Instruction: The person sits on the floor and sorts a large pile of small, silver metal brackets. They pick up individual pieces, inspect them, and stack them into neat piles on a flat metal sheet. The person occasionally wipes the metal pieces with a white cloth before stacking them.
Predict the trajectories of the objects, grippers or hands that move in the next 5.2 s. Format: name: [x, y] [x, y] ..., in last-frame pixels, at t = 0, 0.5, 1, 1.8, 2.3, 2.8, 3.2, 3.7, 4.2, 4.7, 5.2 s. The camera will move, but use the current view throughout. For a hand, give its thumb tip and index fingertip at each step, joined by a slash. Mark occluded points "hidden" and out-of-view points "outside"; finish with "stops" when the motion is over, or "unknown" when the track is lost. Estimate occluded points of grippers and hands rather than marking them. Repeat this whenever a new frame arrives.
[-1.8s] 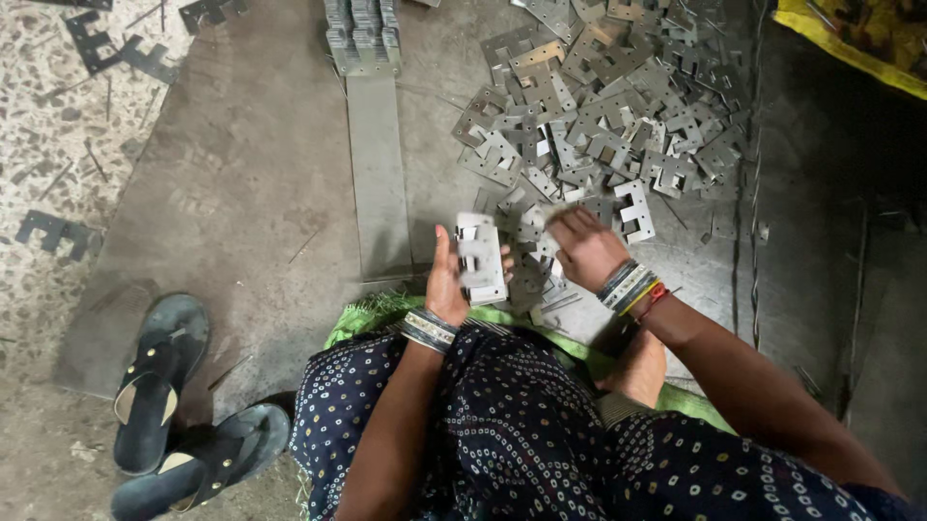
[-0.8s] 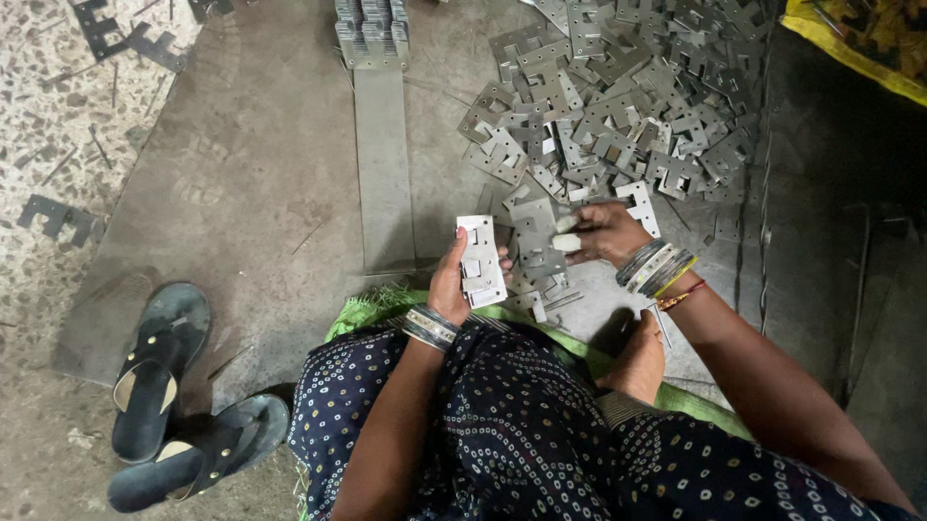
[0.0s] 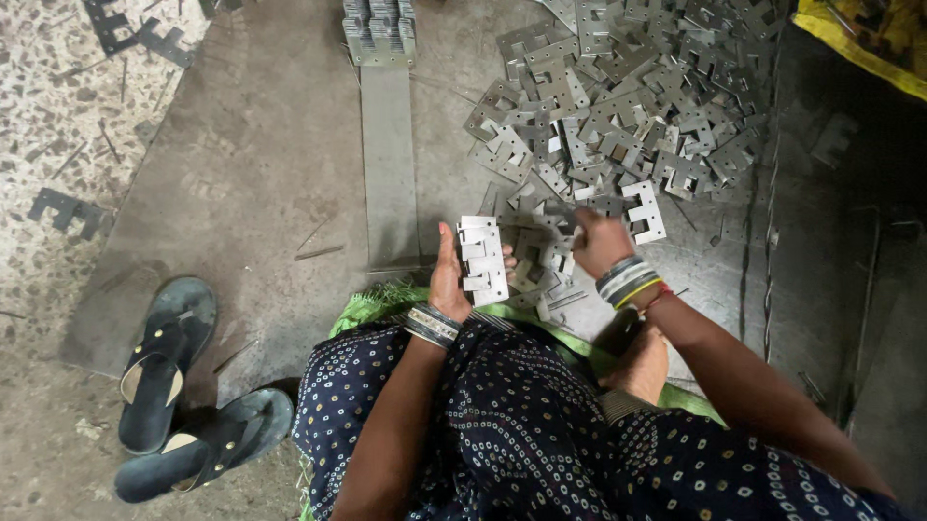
stack of E-shaped metal brackets: [484, 260] [480, 262] [480, 260] [479, 269] [482, 263] [482, 266] [489, 274] [483, 274] [472, 271] [465, 271] [475, 269]
left hand: [437, 226]/[496, 230] [435, 228]/[493, 231] [483, 252]/[472, 214] [490, 259]/[468, 224] [492, 260]/[472, 232] [489, 254]/[478, 234] [459, 239]/[493, 237] [447, 235]/[487, 227] [426, 235]/[465, 211] [420, 234]/[469, 239] [421, 233]/[483, 238]
right hand: [578, 241]/[568, 220] [548, 224]/[544, 203] [578, 214]/[572, 194] [551, 224]/[543, 206] [556, 254]/[547, 241] [557, 273]/[542, 250] [537, 279]/[535, 285] [559, 262]/[552, 235] [585, 244]/[584, 226] [565, 250]/[566, 224] [545, 268]/[549, 254]

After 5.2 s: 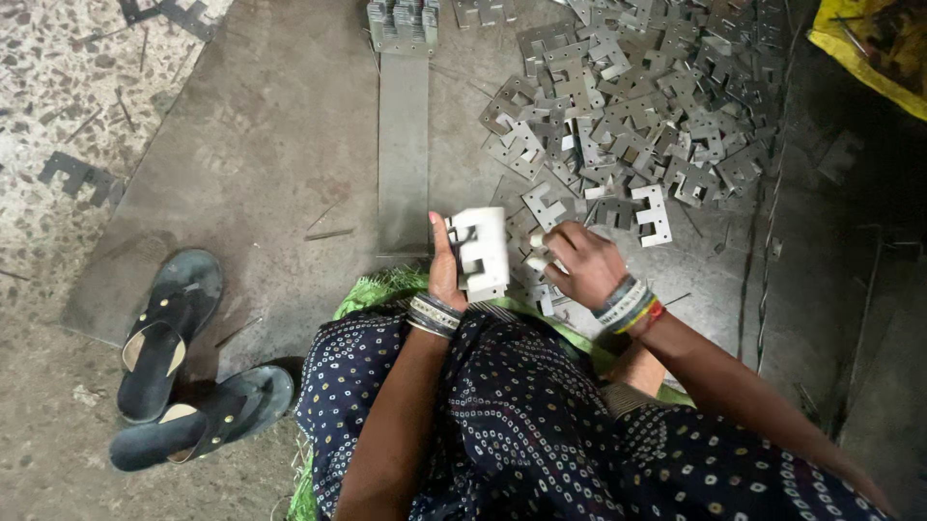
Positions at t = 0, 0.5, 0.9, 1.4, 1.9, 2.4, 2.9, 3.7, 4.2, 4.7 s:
left hand: [428, 215]/[488, 226] [425, 218]/[483, 229] [435, 214]/[495, 227] [438, 214]/[480, 214] [440, 215]/[493, 225] [432, 215]/[487, 225] [438, 216]/[489, 221] [447, 221]/[487, 226] [438, 217]/[489, 223] [449, 221]/[484, 230]
right hand: [547, 259]/[552, 246] [559, 264]/[563, 237] [556, 269]/[546, 254] [589, 297]/[584, 273] [559, 262]/[546, 242] [581, 246]/[576, 231] [574, 313]/[564, 301] [565, 245]/[567, 222] [539, 272]/[555, 243] [581, 234]/[588, 225]

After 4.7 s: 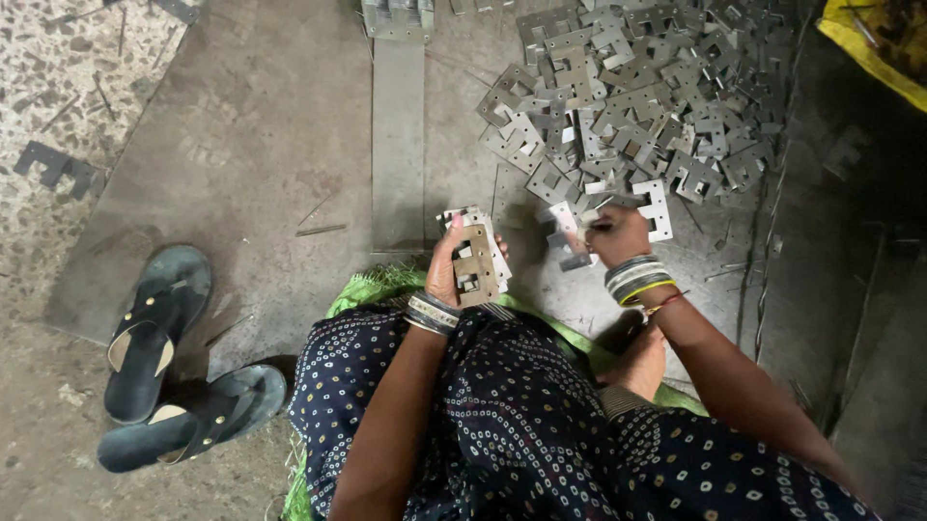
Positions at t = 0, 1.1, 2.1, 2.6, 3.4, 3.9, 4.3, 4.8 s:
stack of E-shaped metal brackets: [475, 258] [490, 267] [496, 249] [479, 255] [479, 265] [497, 258] [498, 259] [480, 275]
left hand: [453, 217]/[488, 226] [462, 227]/[484, 224] [469, 221]/[506, 234] [464, 220]/[494, 234] [471, 233]/[497, 243] [493, 234]/[506, 235] [500, 234]/[513, 219] [479, 254]/[496, 254]
right hand: [585, 230]/[592, 220] [580, 255]/[589, 230] [571, 230]/[568, 205] [571, 215]/[571, 190] [569, 203]/[572, 183] [571, 240]/[566, 215] [683, 322]/[645, 315] [576, 193]/[547, 195]

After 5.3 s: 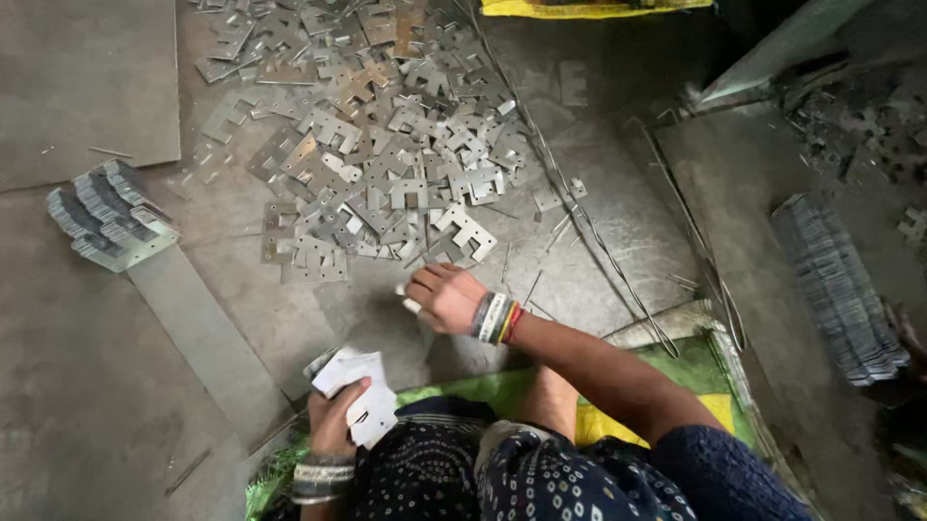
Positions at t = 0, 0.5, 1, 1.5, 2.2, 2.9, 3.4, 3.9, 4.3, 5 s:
stack of E-shaped metal brackets: [358, 394] [408, 345] [389, 338] [392, 344] [401, 350] [429, 342] [363, 344] [171, 277] [157, 254] [157, 254]
left hand: [367, 380]/[359, 364] [411, 366]/[392, 333] [319, 344]/[342, 309] [318, 345]/[343, 308] [330, 351]/[346, 317] [419, 366]/[398, 317] [370, 341]/[348, 339] [184, 303]/[149, 271] [291, 264]/[258, 240] [571, 339]/[573, 313]
right hand: [421, 316]/[408, 294] [428, 360]/[393, 320] [416, 360]/[399, 298] [413, 373]/[400, 297] [416, 375]/[406, 310] [435, 372]/[431, 311] [456, 364]/[458, 340] [457, 361]/[456, 339] [463, 300]/[456, 286] [316, 223]/[300, 210]

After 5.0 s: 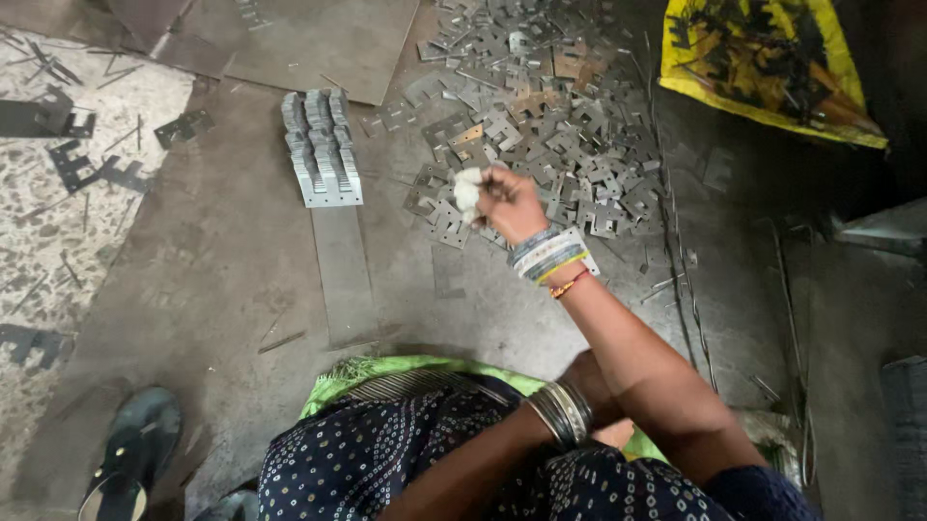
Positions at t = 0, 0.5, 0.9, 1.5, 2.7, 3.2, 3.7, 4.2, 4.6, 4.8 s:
long twisted metal rod: [676, 246] [676, 246] [676, 246] [676, 246] [608, 247] [554, 258] [628, 282] [603, 295] [576, 311] [589, 323]
left hand: [652, 376]/[659, 355] [652, 374]/[657, 354] [652, 365]/[653, 354] [557, 375]/[560, 366] [440, 335]/[441, 333] [442, 340]/[442, 340] [446, 344]/[443, 341] [454, 345]/[449, 343] [453, 319]/[426, 306] [465, 321]/[440, 304]
right hand: [472, 194]/[464, 180] [458, 258]/[450, 238] [469, 197]/[466, 179] [609, 259]/[609, 243] [675, 326]/[680, 309] [668, 349]/[665, 329] [722, 381]/[722, 359] [724, 387]/[728, 363] [728, 390]/[736, 365] [733, 391]/[741, 365]

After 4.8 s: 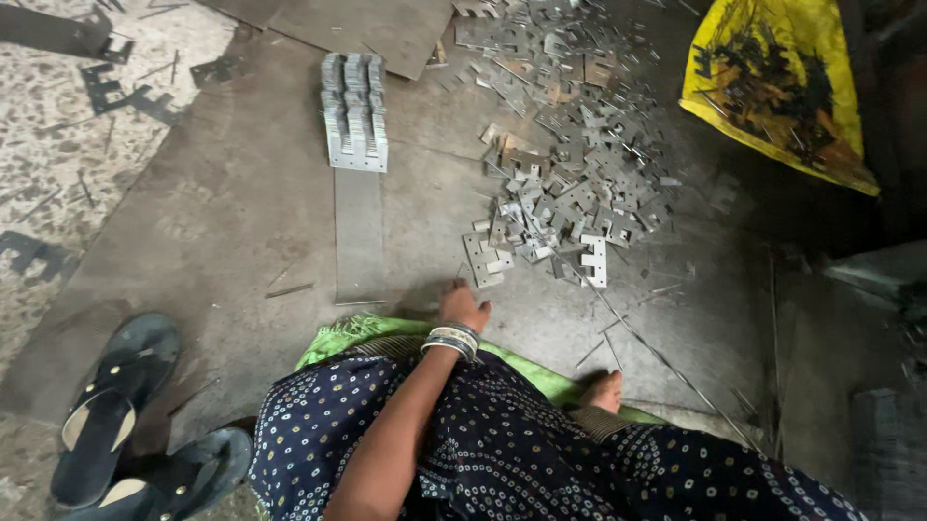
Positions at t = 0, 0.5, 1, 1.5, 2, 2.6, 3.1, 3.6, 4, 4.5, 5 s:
long twisted metal rod: [616, 314] [726, 238] [696, 218] stops
small bunch of E-shaped metal brackets: hidden hidden hidden [485, 261] [469, 263] [479, 293] [473, 303] [469, 299] [473, 293] [472, 291] [467, 297]
shiny E-shaped metal bracket: [595, 260] [595, 260] [606, 256] [600, 215] hidden hidden hidden hidden hidden hidden hidden
left hand: [488, 302]/[466, 283] [504, 295]/[506, 281] [516, 292]/[489, 237] [496, 277]/[489, 253] [449, 264]/[441, 257] [487, 294]/[480, 279] [483, 293]/[481, 287] [477, 290]/[472, 283] [461, 269]/[470, 265] [445, 266]/[464, 260] [440, 270]/[461, 261]
right hand: [738, 401]/[747, 378] [755, 396]/[767, 374] [615, 279]/[628, 261] [610, 237]/[610, 221] [578, 241]/[569, 236] [548, 277]/[546, 267] [565, 231]/[581, 212] [571, 259]/[576, 248] [554, 253]/[547, 243] [540, 260]/[533, 247] [501, 270]/[509, 244]

